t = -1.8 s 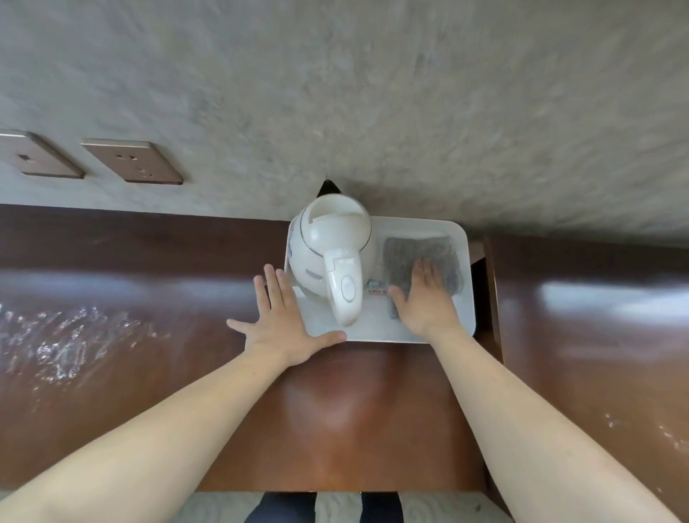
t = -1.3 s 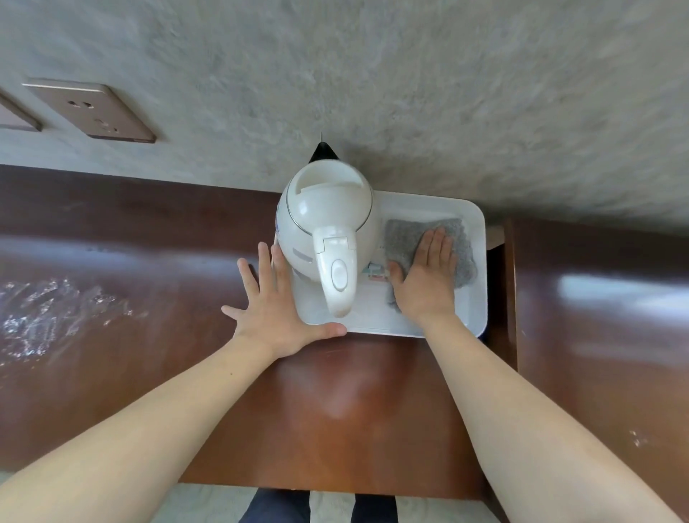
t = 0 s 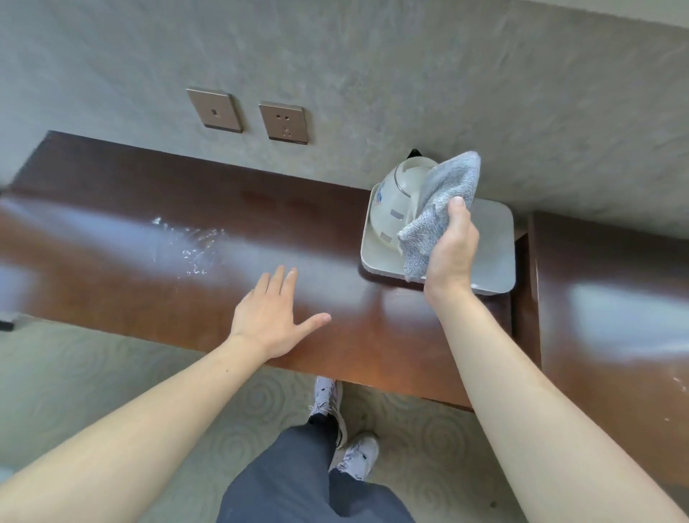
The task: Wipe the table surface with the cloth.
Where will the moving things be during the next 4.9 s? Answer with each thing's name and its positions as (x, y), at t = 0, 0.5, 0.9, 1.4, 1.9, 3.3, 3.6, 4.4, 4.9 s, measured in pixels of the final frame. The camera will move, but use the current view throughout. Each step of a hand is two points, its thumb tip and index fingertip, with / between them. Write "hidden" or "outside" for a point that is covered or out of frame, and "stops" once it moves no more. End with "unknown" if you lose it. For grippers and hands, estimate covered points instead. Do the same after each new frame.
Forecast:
gray cleaning cloth: (437, 213) (261, 242) (206, 252) (235, 249) (185, 276) (229, 242) (245, 189) (223, 201) (189, 193)
left hand: (328, 313)/(290, 266) (201, 324)/(173, 283) (123, 289)/(119, 257) (142, 247)/(129, 222) (144, 248)/(128, 222) (135, 243)/(129, 225) stops
right hand: (450, 198)/(423, 207) (275, 226)/(244, 236) (214, 239)/(204, 252) (230, 239)/(256, 229) (163, 283)/(204, 264) (213, 240)/(236, 223) (223, 182)/(249, 171) (203, 199)/(226, 184) (168, 197)/(184, 177)

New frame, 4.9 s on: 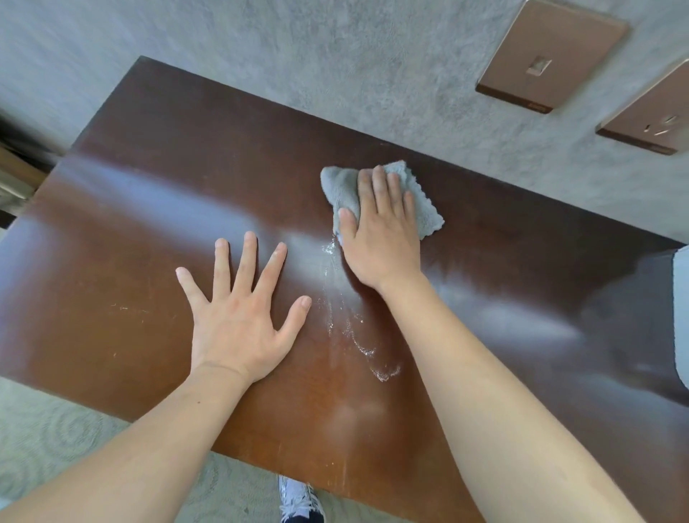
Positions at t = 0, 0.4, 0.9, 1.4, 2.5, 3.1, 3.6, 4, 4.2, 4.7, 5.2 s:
gray cleaning cloth: (380, 204) (382, 196) (378, 260) (357, 160) (351, 179) (346, 225) (340, 200) (398, 378) (388, 336) (383, 294) (383, 262)
right hand: (348, 208)/(372, 172) (348, 189)/(382, 161) (343, 263)/(377, 225) (321, 153)/(360, 131) (318, 172)/(345, 143) (322, 239)/(329, 199) (314, 202)/(325, 167) (374, 377)/(381, 324) (352, 335)/(383, 290) (345, 299)/(381, 258) (345, 262)/(381, 227)

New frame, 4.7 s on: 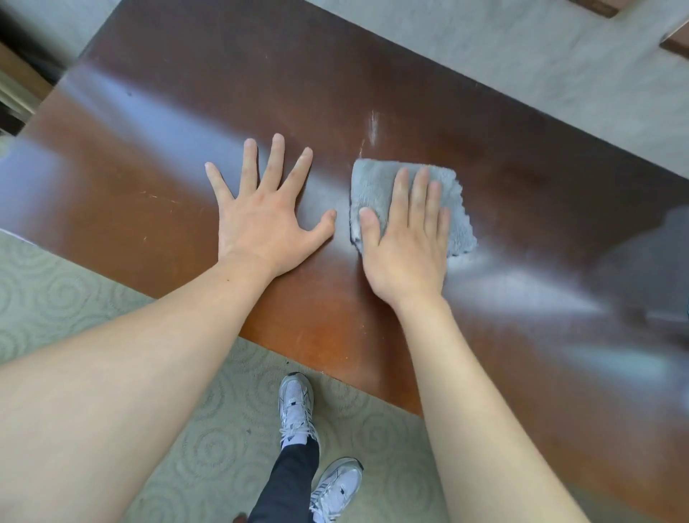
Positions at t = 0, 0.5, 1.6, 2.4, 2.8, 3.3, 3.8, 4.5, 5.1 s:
gray cleaning cloth: (409, 209) (411, 179) (357, 82) (343, 85) (325, 67) (408, 220) (385, 237) (391, 246) (392, 258)
right hand: (371, 209)/(410, 174) (373, 175)/(412, 144) (327, 80)/(345, 45) (316, 90)/(324, 52) (298, 65)/(300, 30) (382, 223)/(395, 182) (347, 239)/(379, 199) (355, 236)/(387, 198) (361, 262)/(386, 219)

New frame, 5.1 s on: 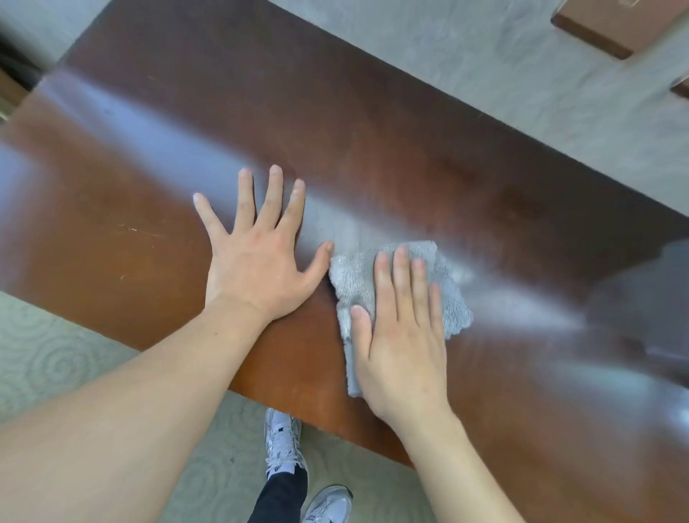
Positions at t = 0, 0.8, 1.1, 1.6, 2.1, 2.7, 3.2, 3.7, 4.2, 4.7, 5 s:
gray cleaning cloth: (396, 300) (423, 204) (361, 112) (430, 323) (486, 211) (528, 332) (566, 296) (620, 289) (577, 462) (650, 324) (522, 434)
left hand: (326, 239)/(294, 182) (323, 242)/(292, 189) (323, 244)/(292, 189) (323, 246)/(294, 188) (323, 249)/(302, 193) (465, 318)/(450, 250) (470, 318)/(454, 252) (465, 317)/(448, 253) (466, 313)/(448, 251) (463, 314)/(446, 253) (459, 313)/(448, 252)
right hand: (363, 305)/(389, 256) (400, 205)/(405, 164) (333, 96)/(346, 62) (397, 319)/(424, 278) (457, 201)/(489, 176) (495, 315)/(535, 288) (534, 287)/(575, 262) (597, 273)/(630, 253) (536, 444)/(581, 420) (622, 306)/(662, 294) (479, 415)/(530, 392)

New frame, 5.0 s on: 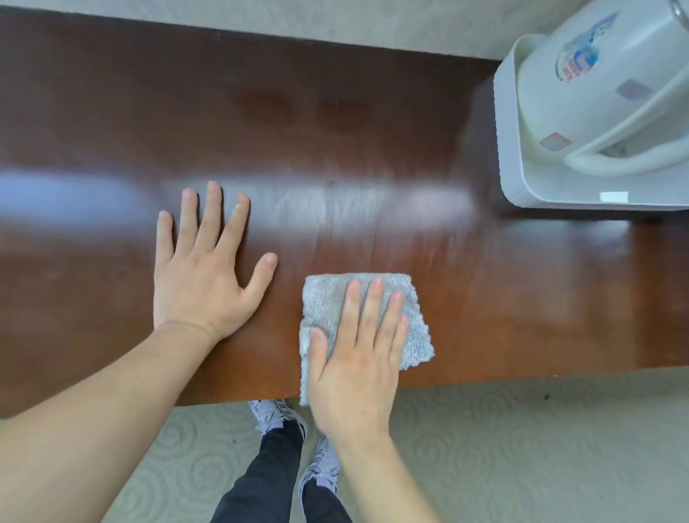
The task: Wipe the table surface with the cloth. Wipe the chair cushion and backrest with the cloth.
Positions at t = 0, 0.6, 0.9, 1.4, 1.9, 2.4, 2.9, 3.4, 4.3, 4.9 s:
gray cleaning cloth: (362, 328) (348, 192) (336, 277) (361, 184) (412, 111) (345, 263) (317, 182) (301, 320) hidden hidden
left hand: (265, 250)/(236, 195) (262, 247)/(237, 196) (254, 245)/(235, 196) (257, 246)/(235, 195) (257, 249)/(236, 197) (258, 247)/(239, 199) (258, 253)/(241, 203) (237, 259)/(260, 222) unknown
right hand: (321, 329)/(362, 289) (311, 198)/(347, 158) (295, 281)/(326, 235) (330, 193)/(360, 152) (384, 100)/(418, 74) (312, 266)/(332, 224) (293, 185)/(298, 145) (297, 274)/(271, 281) unknown

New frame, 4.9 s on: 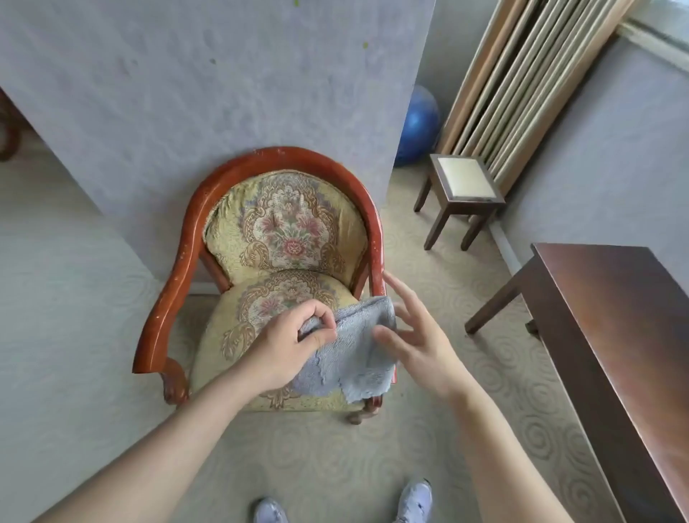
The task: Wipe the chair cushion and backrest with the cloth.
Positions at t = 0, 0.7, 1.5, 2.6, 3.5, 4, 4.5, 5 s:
gray cleaning cloth: (350, 349) (274, 319) (340, 320) (287, 325) (273, 310) (277, 325) (284, 327) (341, 303)
left hand: (334, 334)/(333, 330) (251, 303)/(251, 302) (264, 333)/(241, 320) (272, 350)/(246, 324) (271, 350)/(245, 326) (269, 352)/(243, 328) (269, 352)/(245, 326) (283, 334)/(260, 307)
right hand: (376, 327)/(382, 279) (294, 304)/(306, 300) (345, 314)/(344, 313) (278, 339)/(277, 325) (266, 324)/(262, 312) (270, 337)/(266, 325) (281, 344)/(277, 329) (351, 306)/(336, 312)

